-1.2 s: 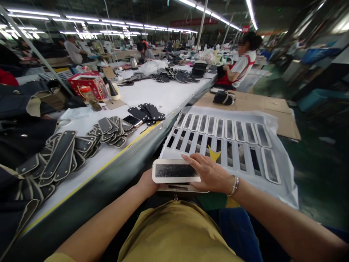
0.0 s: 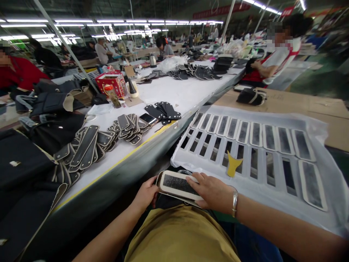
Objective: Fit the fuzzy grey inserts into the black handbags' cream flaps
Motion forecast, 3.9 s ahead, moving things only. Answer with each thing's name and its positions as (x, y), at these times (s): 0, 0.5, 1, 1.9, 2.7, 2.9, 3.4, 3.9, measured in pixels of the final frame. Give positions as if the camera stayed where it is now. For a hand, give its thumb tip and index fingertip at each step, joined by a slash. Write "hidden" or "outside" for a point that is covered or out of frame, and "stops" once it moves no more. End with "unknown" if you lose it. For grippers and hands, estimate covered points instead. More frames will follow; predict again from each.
black handbag with cream lining: (181, 197) (183, 199) (183, 199) (183, 197) (192, 195) (190, 195) (187, 196) (186, 194)
left hand: (159, 189)/(162, 176) (160, 189)/(162, 175) (160, 188)/(158, 174) (159, 186)/(168, 181) (178, 200)/(185, 191) (180, 208)/(186, 192) (205, 216)/(216, 201) (200, 210)/(215, 200)
right hand: (197, 200)/(187, 178) (196, 203)/(186, 181) (196, 201)/(185, 181) (195, 201)/(186, 180) (200, 198)/(191, 174) (221, 189)/(213, 178) (224, 189)/(214, 176) (226, 193)/(225, 188)

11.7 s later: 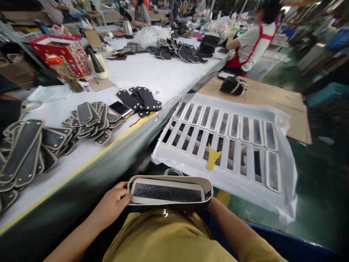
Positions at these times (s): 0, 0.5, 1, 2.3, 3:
black handbag with cream lining: (170, 200) (163, 200) (163, 201) (170, 202) (174, 200)
fuzzy grey insert with cream rim and black fabric: (168, 192) (159, 193) (157, 199) (162, 197) (169, 195)
left hand: (133, 192)/(134, 202) (128, 193)/(128, 207) (124, 190)/(122, 199) (128, 194)/(132, 203) (132, 189)/(129, 201)

